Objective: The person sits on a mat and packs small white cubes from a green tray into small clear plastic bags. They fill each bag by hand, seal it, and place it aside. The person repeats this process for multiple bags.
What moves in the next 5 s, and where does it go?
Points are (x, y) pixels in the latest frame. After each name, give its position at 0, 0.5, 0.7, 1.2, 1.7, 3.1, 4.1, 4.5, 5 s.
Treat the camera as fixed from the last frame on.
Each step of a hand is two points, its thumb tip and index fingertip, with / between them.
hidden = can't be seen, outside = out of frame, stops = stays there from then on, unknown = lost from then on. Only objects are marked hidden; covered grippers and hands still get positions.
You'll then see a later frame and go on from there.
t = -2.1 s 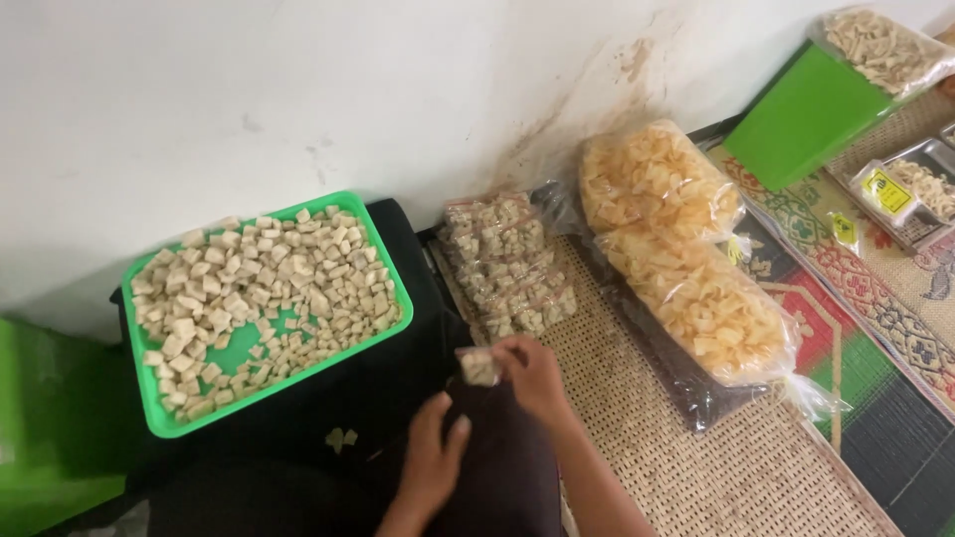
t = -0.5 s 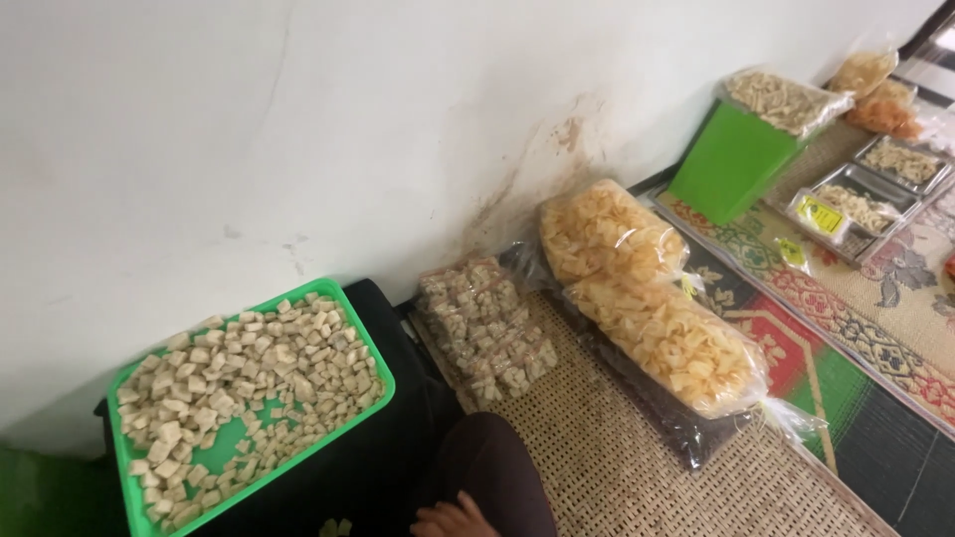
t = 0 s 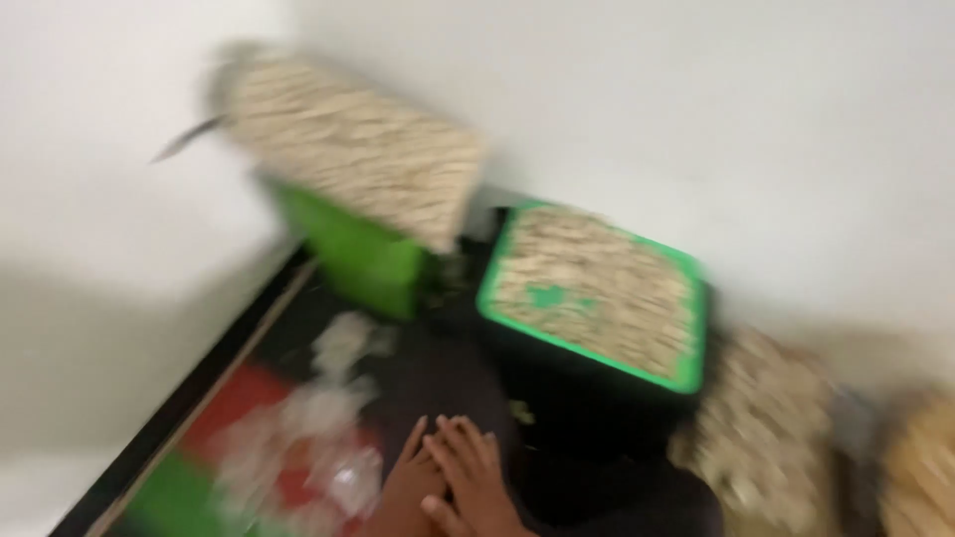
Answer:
small clear zip bag with red seal: hidden outside outside outside outside (588, 462) stops
right hand: (428, 494)/(430, 439) (346, 500)/(351, 481) (347, 494)/(352, 481) (344, 493)/(348, 481) (345, 492)/(350, 480) (584, 464)/(582, 473) (590, 462)/(583, 465) stops

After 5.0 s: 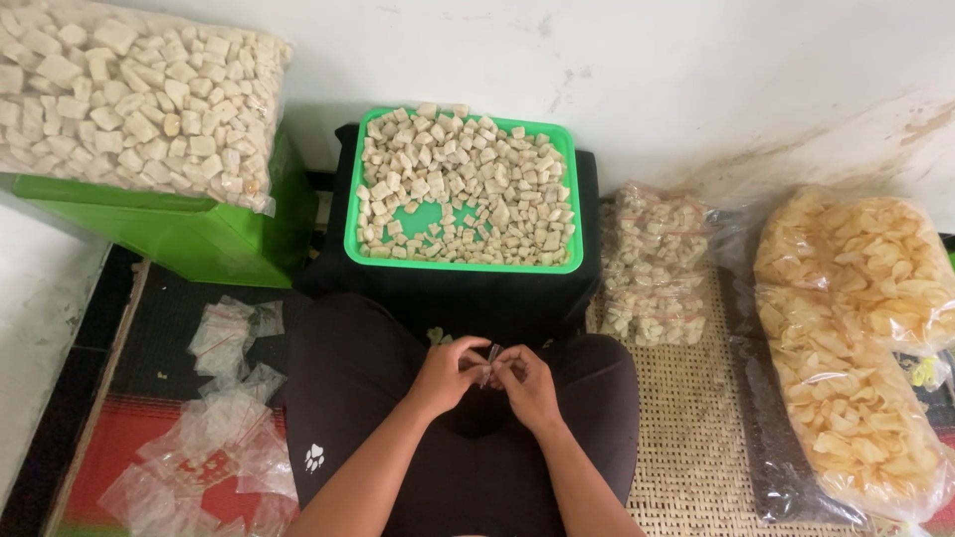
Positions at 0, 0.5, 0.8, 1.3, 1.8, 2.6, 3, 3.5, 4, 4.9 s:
small clear zip bag with red seal: (491, 362) (493, 368) (492, 366) (490, 372) (488, 363) (495, 360) (490, 372) (481, 392) (495, 399) hidden
left hand: (487, 371)/(493, 346) (494, 369)/(500, 362) (487, 368)/(495, 352) (489, 372)/(495, 356) (485, 365)/(488, 340) (489, 364)/(492, 337) (482, 391)/(481, 357) (475, 412)/(467, 375) (490, 414)/(484, 413) (476, 433)/(470, 445)
right hand: (496, 364)/(494, 363) (498, 362)/(495, 364) (498, 362)/(495, 363) (492, 365)/(487, 368) (490, 371)/(488, 363) (500, 364)/(501, 357) (498, 392)/(503, 384) (495, 413)/(514, 419) (497, 417)/(510, 425) (482, 427)/(486, 426)

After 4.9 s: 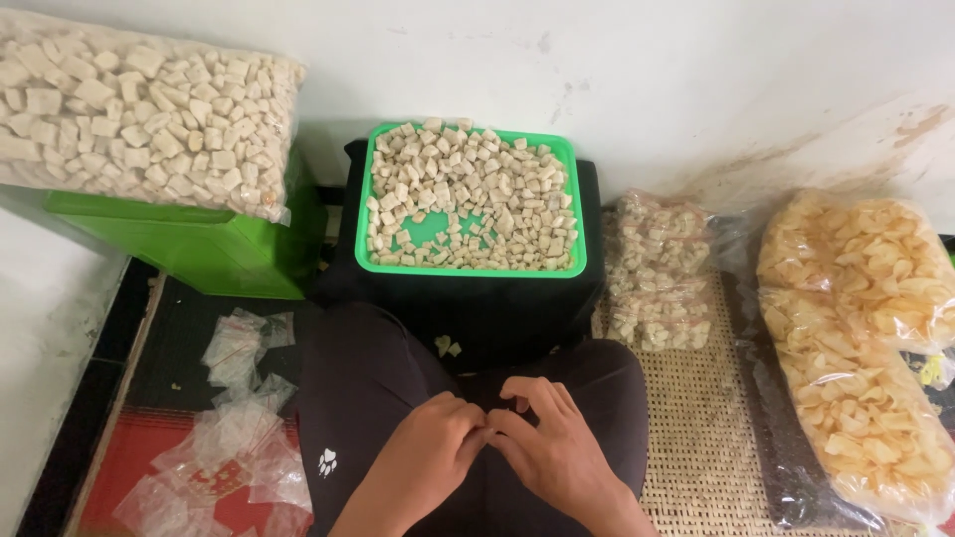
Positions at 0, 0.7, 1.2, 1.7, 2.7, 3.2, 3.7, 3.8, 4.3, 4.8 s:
small clear zip bag with red seal: hidden (471, 518) outside outside (524, 121) (540, 164) (522, 153) (515, 145) (494, 133) (489, 124)
left hand: (484, 432)/(479, 445) (467, 456)/(475, 469) outside outside (566, 169)/(545, 134) (571, 180)/(562, 173) (552, 166)/(571, 148) (547, 155)/(576, 142) (511, 121)/(532, 144) (501, 112)/(533, 149)
right hand: (491, 425)/(494, 424) (490, 517)/(507, 525) outside outside (571, 217)/(557, 203) (549, 191)/(546, 191) (546, 138)/(540, 145) (537, 148)/(532, 152) (553, 147)/(551, 149) (550, 230)/(539, 233)

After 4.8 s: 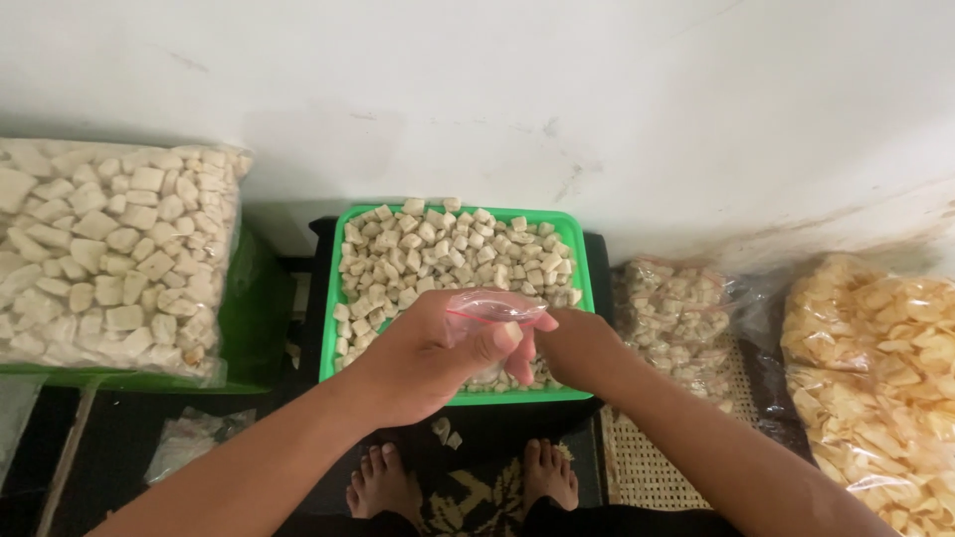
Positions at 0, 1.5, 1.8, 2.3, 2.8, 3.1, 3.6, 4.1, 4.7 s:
small clear zip bag with red seal: (489, 316) (510, 331) (507, 334) (491, 322) (483, 316) (471, 311) (463, 312) (492, 332) (499, 331)
small white cube: hidden (497, 349) (504, 359) (481, 347) (477, 350) (466, 347) (458, 348) (477, 358) hidden
small white cube: hidden hidden hidden hidden hidden hidden hidden (515, 301) (532, 313)
left hand: (509, 331)/(549, 329) (547, 394)/(561, 345) (534, 384)/(546, 344) (527, 361)/(534, 338) (434, 257)/(529, 300) (412, 263)/(515, 292) (406, 257)/(500, 326) (470, 294)/(527, 361) (482, 301)/(541, 317)
right hand: (559, 349)/(544, 350) (544, 340)/(532, 340) (548, 336)/(534, 332) (555, 292)/(532, 283) (544, 352)/(535, 341) (544, 340)/(541, 339) (539, 340)/(541, 342) (526, 326)/(531, 305) (545, 319)/(551, 308)

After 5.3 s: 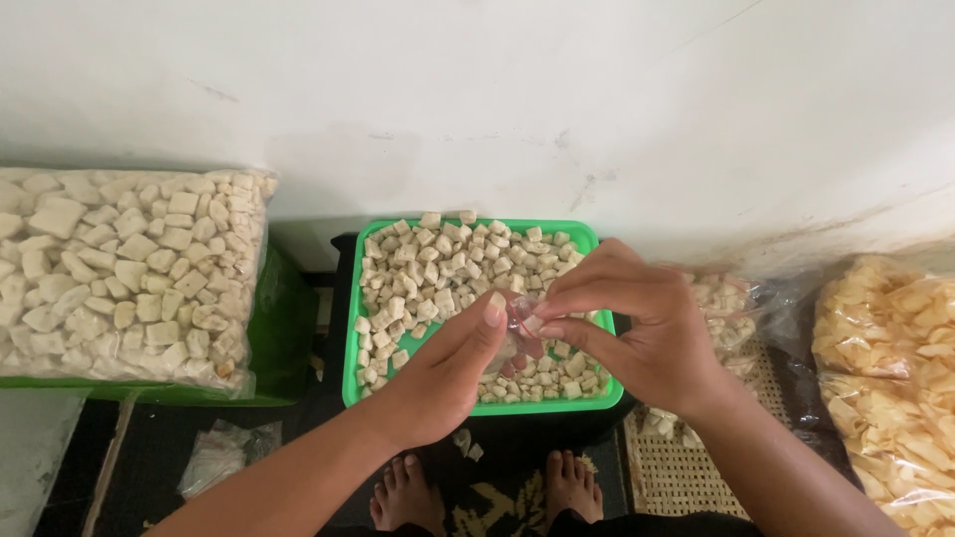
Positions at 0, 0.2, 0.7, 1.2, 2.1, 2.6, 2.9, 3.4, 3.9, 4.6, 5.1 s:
small clear zip bag with red seal: (513, 334) (512, 337) (524, 325) (510, 335) (494, 324) (510, 342) (509, 344) (517, 348) (528, 313) (520, 351) (505, 344)
small white cube: hidden hidden hidden hidden (564, 255) (538, 301) (519, 335) (518, 335) (517, 335) hidden hidden
left hand: (500, 312)/(552, 300) (504, 312)/(548, 319) (533, 358)/(557, 317) (488, 311)/(553, 323) (445, 277)/(527, 351) (483, 308)/(547, 349) (503, 321)/(561, 307) (505, 319)/(564, 365) (539, 357)/(557, 339) (543, 371)/(559, 353) (529, 360)/(547, 357)
right hand: (539, 333)/(538, 319) (525, 373)/(515, 335) (554, 321)/(537, 318) (569, 290)/(557, 282) (570, 274)/(556, 252) (534, 366)/(523, 327) (523, 352)/(513, 318) (511, 354)/(505, 347) (533, 319)/(531, 326) (520, 344)/(509, 337) (541, 326)/(535, 330)

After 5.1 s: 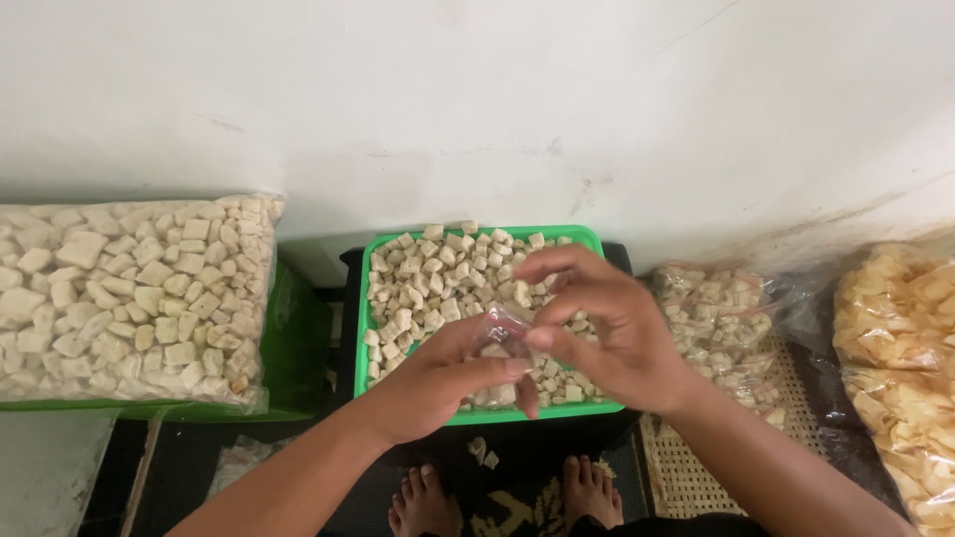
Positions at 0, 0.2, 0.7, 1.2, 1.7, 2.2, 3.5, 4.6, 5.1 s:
small clear zip bag with red seal: (500, 349) (492, 336) (459, 317) (499, 345) (508, 357) (509, 359) (521, 353) (511, 341) (488, 337)
left hand: (524, 364)/(542, 361) (491, 322)/(534, 351) (413, 272)/(502, 316) (479, 315)/(536, 358) (490, 321)/(541, 340) (493, 330)/(528, 369) (506, 328)/(547, 351) (507, 334)/(548, 337) (436, 296)/(529, 328)
right hand: (533, 330)/(528, 335) (550, 294)/(548, 292) (549, 359)/(547, 355) (546, 317)/(548, 310) (522, 370)/(516, 357) (552, 341)/(529, 339) (543, 343)/(542, 326) (558, 295)/(543, 289) (537, 337)/(531, 346)

